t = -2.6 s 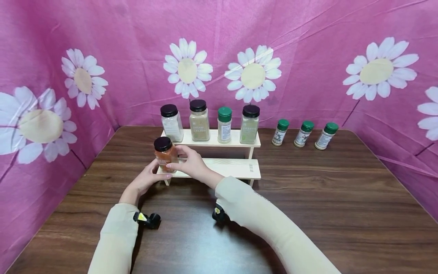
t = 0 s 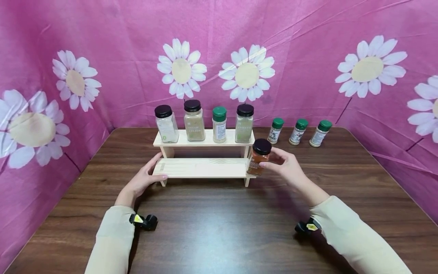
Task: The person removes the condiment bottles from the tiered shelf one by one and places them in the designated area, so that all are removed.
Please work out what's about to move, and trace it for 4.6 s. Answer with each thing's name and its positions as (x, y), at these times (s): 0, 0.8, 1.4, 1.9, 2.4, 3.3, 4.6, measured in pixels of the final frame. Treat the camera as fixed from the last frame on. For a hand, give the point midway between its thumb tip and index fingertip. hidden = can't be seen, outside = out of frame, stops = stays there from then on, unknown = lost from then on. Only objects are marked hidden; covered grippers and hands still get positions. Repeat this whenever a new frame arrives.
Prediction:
black-lidded jar of red spice: (258, 158) (286, 148) (285, 144) (283, 146) stops
right hand: (267, 156) (295, 146) (298, 142) (296, 143) (295, 143) (295, 137) (265, 115)

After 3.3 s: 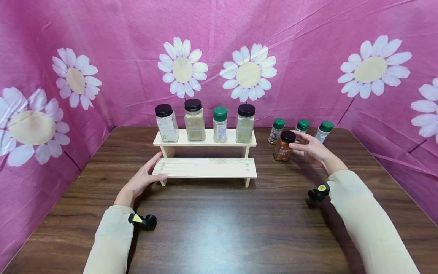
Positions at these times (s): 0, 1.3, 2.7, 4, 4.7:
black-lidded jar of green herbs: (244, 124) (244, 124) (244, 124) (276, 112) (313, 110)
right hand: (296, 138) (266, 115) (248, 120) (281, 107) (318, 105)

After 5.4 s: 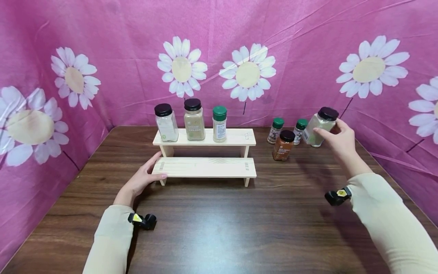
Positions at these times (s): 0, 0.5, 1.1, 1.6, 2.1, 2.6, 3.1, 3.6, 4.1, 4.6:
black-lidded jar of green herbs: (320, 127) (314, 136) (309, 143) (307, 145) stops
right hand: (325, 123) (320, 133) (315, 139) (313, 143) (314, 145) (314, 144) (320, 135) (319, 118) (297, 103) (271, 103)

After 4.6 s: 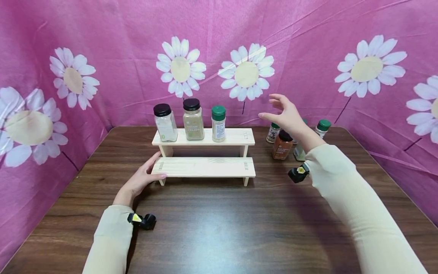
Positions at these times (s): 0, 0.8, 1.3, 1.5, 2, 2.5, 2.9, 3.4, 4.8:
small green-capped spice bottle: (218, 124) (218, 124) (218, 124) (219, 124) (220, 124) (229, 122) (244, 119) (273, 115) (342, 123)
right hand: (270, 103) (234, 119) (222, 123) (221, 124) (222, 124) (232, 120) (247, 117) (276, 113) (348, 122)

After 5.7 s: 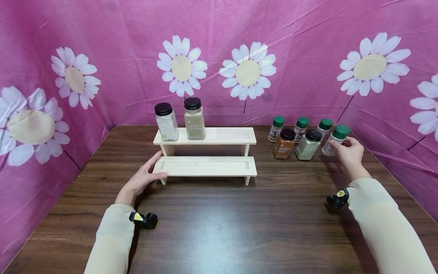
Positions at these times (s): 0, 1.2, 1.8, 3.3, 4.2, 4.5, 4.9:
right hand: (342, 139) (341, 146) (350, 134) (276, 103) (213, 116) (203, 118) (198, 118)

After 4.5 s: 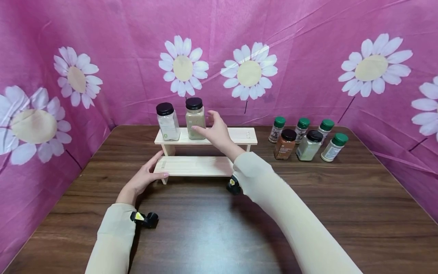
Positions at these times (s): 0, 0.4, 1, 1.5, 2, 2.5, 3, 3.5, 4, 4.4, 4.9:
large black-lidded jar of tan spice: (196, 119) (196, 118) (196, 119) (201, 120) (217, 119) (238, 117) (262, 121) (281, 135) (292, 145) (295, 152) (294, 157)
right hand: (204, 118) (199, 118) (198, 117) (203, 120) (218, 118) (241, 116) (265, 120) (285, 135) (298, 146) (300, 153) (300, 157)

